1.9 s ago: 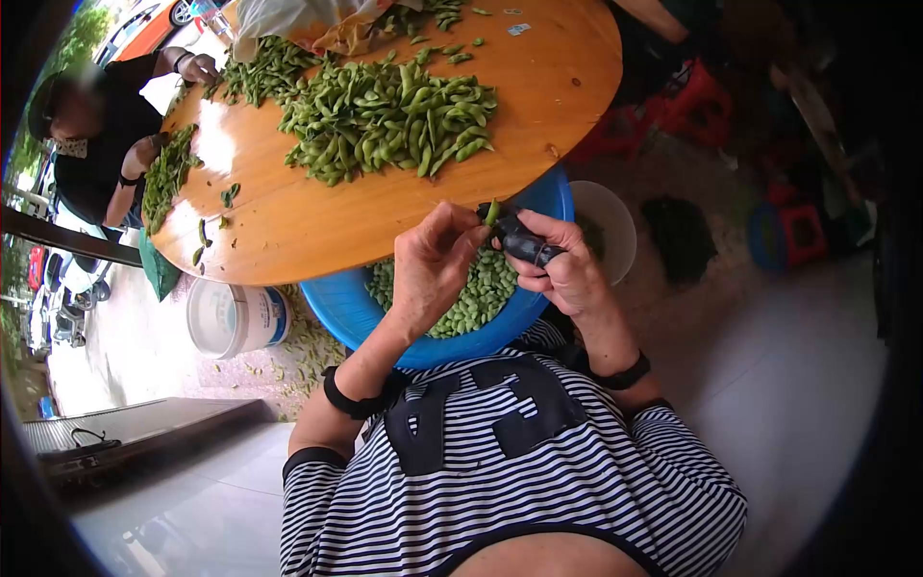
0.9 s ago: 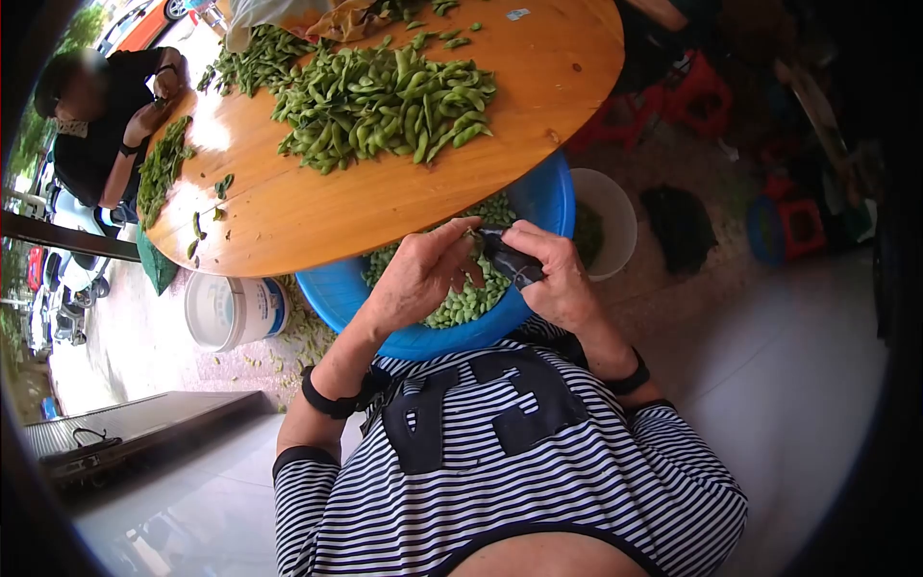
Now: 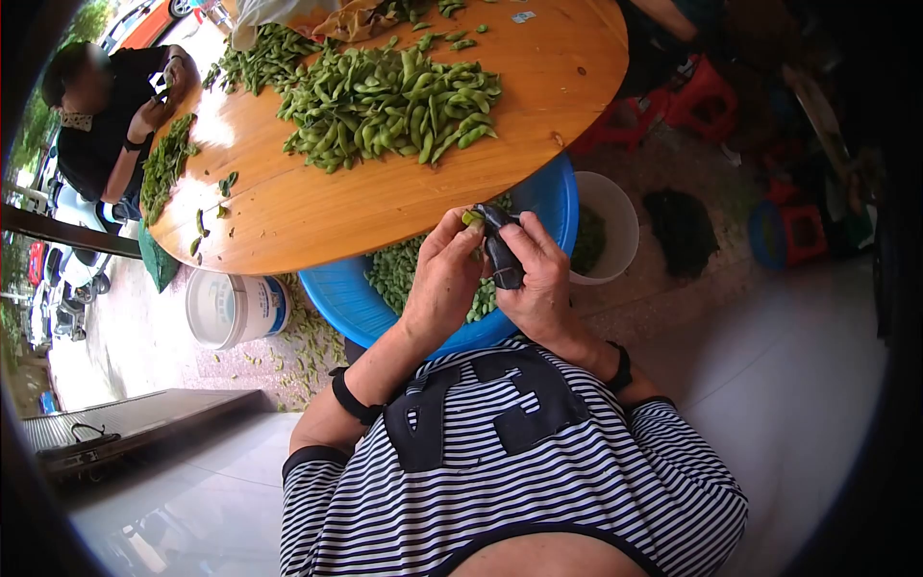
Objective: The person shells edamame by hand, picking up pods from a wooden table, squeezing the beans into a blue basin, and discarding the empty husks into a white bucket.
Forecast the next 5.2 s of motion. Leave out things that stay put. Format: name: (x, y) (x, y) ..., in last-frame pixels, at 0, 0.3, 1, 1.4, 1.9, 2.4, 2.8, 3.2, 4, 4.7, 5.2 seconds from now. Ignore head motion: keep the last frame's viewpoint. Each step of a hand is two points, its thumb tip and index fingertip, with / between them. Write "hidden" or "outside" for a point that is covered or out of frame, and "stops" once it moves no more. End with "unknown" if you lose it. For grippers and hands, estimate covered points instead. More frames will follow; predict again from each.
green edamame pod: (472, 219) (477, 229) (458, 257) (465, 251) (615, 186) hidden hidden hidden hidden hidden hidden
white plastic bucket with husks: (596, 228) (596, 228) (596, 228) (596, 228) (596, 228) (596, 228) (596, 228) (596, 212) (612, 213) (635, 234) (629, 240)
left hand: (469, 215)/(489, 206) (466, 225)/(480, 240) (469, 257)/(458, 269) (460, 254)/(467, 272) (473, 290)/(476, 279) (478, 285)/(479, 278) (462, 278)/(462, 274) (466, 270)/(466, 265) (504, 245)/(506, 229) (590, 250)/(586, 238) (599, 278)/(615, 265)
right hand: (496, 265)/(494, 227) (524, 251)/(495, 241) (498, 278)/(488, 255) (508, 286)/(487, 273) (632, 217)/(629, 191) (620, 249)/(624, 223) (566, 267)/(579, 257) (545, 260)/(558, 252) (578, 271)/(581, 262) (626, 265)/(626, 264) (606, 288)/(604, 278)

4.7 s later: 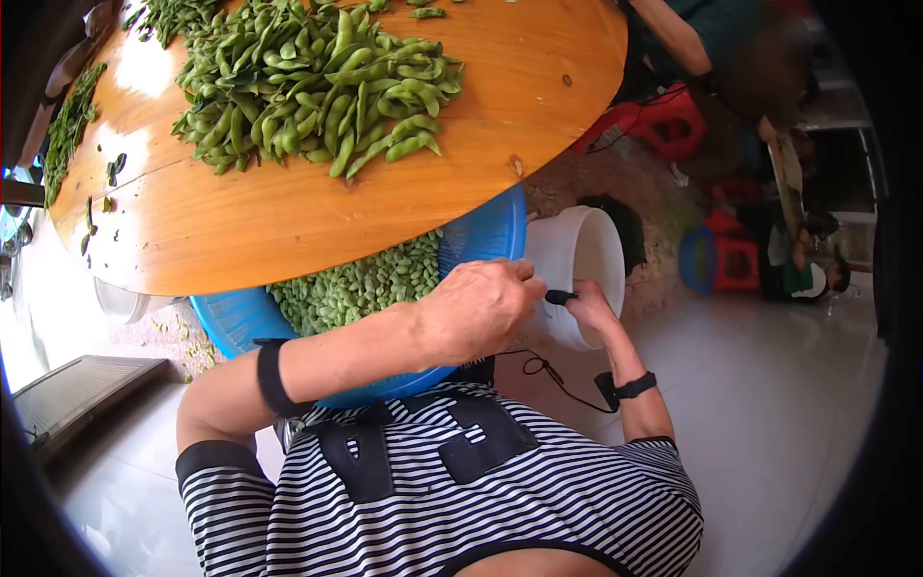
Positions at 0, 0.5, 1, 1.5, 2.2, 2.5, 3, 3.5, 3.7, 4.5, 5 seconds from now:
white plastic bucket with husks: (575, 274) (577, 307) (557, 282) (549, 299) (560, 315) (564, 317) (570, 317) (575, 319) (580, 322) (579, 310) (578, 306)
left hand: (527, 315)/(525, 302) (528, 328)/(547, 313) (509, 348)/(514, 329) (500, 354)/(503, 331) (486, 355)/(478, 339) (484, 353)/(477, 344) (479, 353)/(470, 349) (478, 358)/(466, 356) (478, 359)/(468, 358) (482, 361)/(470, 361) (482, 368)/(469, 367)
right hand: (555, 294)/(555, 291) (532, 331)/(531, 318) (505, 348)/(512, 329) (559, 240)/(547, 234) (526, 220)/(517, 205) (499, 212)/(495, 197) (495, 229)/(495, 212) (460, 233)/(467, 225) (464, 238)/(466, 224) (453, 240)/(450, 227) (468, 266)/(461, 253)

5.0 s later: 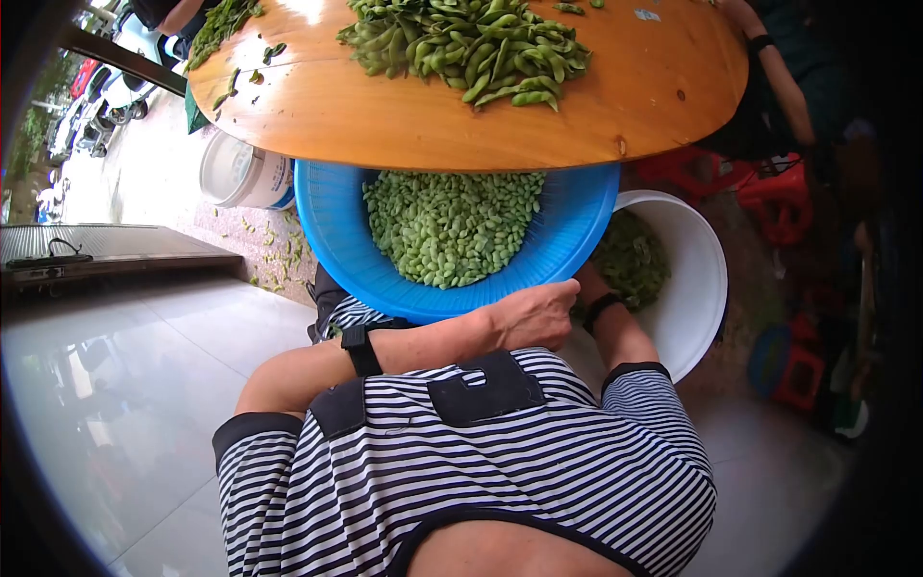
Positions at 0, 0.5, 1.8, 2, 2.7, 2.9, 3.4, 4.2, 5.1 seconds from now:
white plastic bucket with husks: (645, 287) (644, 304) (636, 306) (636, 309) (622, 302) (621, 295) (627, 274) (620, 243) (620, 243)
left hand: (534, 335)/(523, 327) (533, 334)/(524, 328) (534, 332)/(523, 327) (535, 333)/(525, 326) (504, 270)/(527, 251) (479, 255)/(501, 239) (473, 264)/(494, 244) (446, 260)/(466, 240) (436, 247)/(452, 231)
right hand: (556, 259)/(554, 245) (574, 274)/(571, 259) (719, 224)/(726, 192) (713, 256)/(720, 231) (677, 288)/(682, 284) (669, 283)/(674, 282) (595, 306)/(589, 308) (684, 129)/(687, 104) (641, 121)/(641, 100)

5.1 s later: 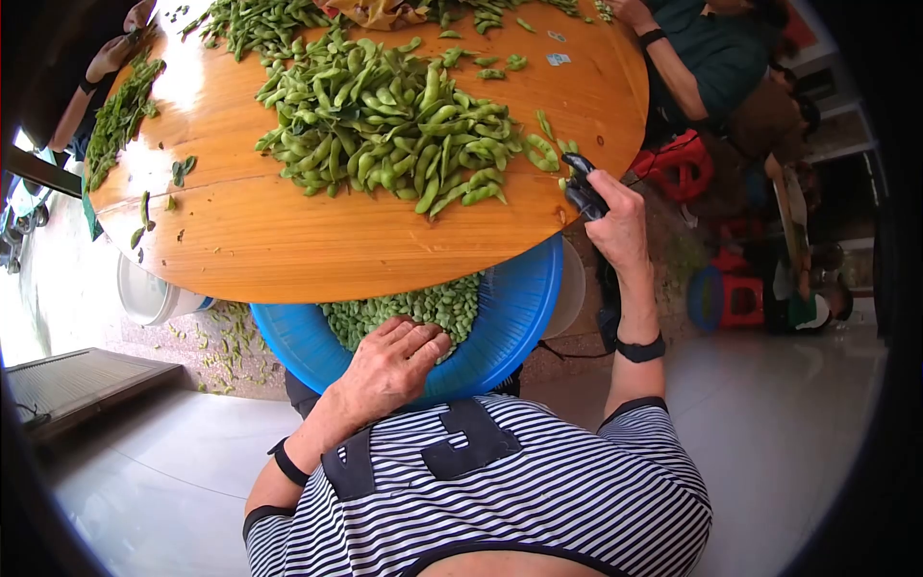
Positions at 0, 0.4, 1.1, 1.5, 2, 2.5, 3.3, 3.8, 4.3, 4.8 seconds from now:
small handful of edamame pods: (548, 151) (548, 151) (548, 151) (582, 156) (585, 165) (587, 167) hidden hidden hidden hidden
left hand: (428, 356)/(443, 342) (433, 359)/(448, 345) (487, 310)/(514, 280) (509, 272)/(527, 224) (478, 280)/(493, 246) (423, 296)/(452, 262) (401, 298)/(430, 271) (405, 272)/(419, 256) (423, 223)/(425, 204) (434, 218)/(431, 210)
right hand: (581, 194)/(581, 177) (565, 204)/(571, 167) (580, 149)/(588, 126) (581, 160)/(582, 138) (559, 87)/(545, 60) (609, 151)/(592, 133) (644, 252)/(640, 233) (544, 242)/(527, 212) (502, 244)/(483, 216) (496, 247)/(472, 225)

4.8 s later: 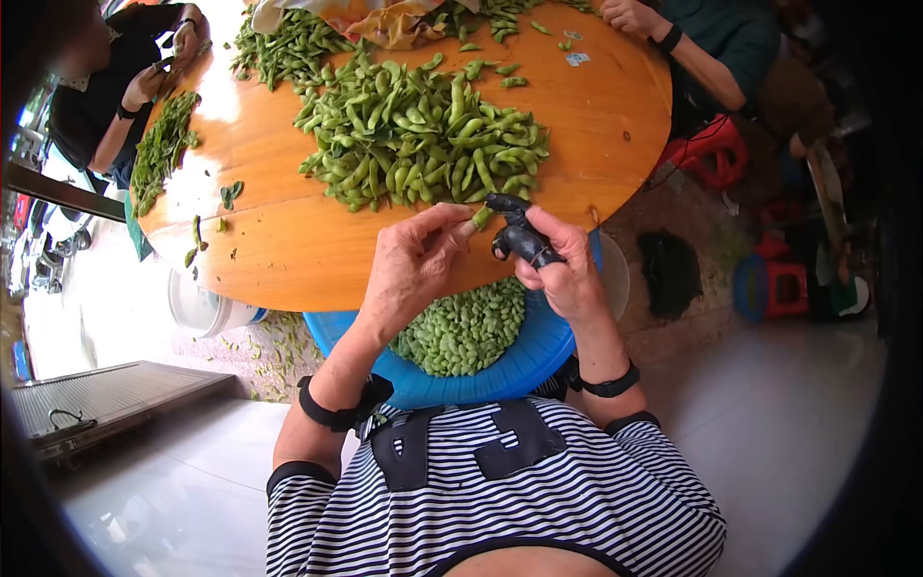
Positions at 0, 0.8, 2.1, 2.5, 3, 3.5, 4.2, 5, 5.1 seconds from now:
green edamame pod: (482, 218) (481, 238) (483, 241) (479, 252) (473, 259) (465, 269) hidden hidden hidden
left hand: (468, 227)/(465, 220) (463, 243)/(467, 250) (471, 257)/(463, 257) (455, 259)/(458, 244) (461, 282)/(471, 256) (457, 280)/(485, 248) (463, 259)/(472, 240) (484, 234)/(485, 234) (483, 248)/(486, 254)
right hand: (529, 251)/(504, 232) (516, 256)/(488, 228) (513, 286)/(488, 266) (519, 282)/(490, 264) (511, 310)/(486, 278) (503, 306)/(489, 283) (661, 295)/(660, 275) (545, 280)/(529, 247) (527, 288)/(507, 255)

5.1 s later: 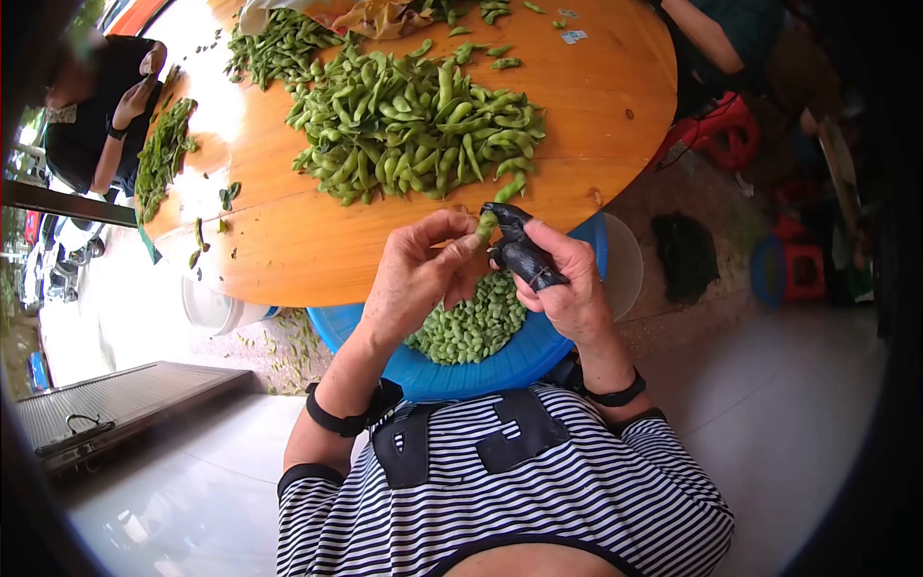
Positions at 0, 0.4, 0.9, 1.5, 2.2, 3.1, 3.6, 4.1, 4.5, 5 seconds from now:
green edamame pod: (486, 225) (491, 232) (492, 251) (488, 237) (475, 300) (487, 278) (478, 261) (489, 269) (478, 282) (480, 289)
left hand: (475, 236)/(479, 242) (472, 253)/(476, 240) (503, 267)/(498, 263) (474, 246)/(493, 243) (463, 306)/(455, 318) (469, 295)/(476, 285) (466, 279)/(458, 273) (475, 290)/(466, 288) (463, 299)/(456, 284) (479, 303)/(465, 283)
right hand: (524, 275)/(500, 242) (531, 268)/(508, 228) (534, 283)/(506, 241) (529, 278)/(515, 244) (496, 302)/(482, 275) (506, 289)/(499, 245) (514, 300)/(484, 294) (520, 304)/(492, 284) (516, 322)/(492, 299) (518, 336)/(499, 304)

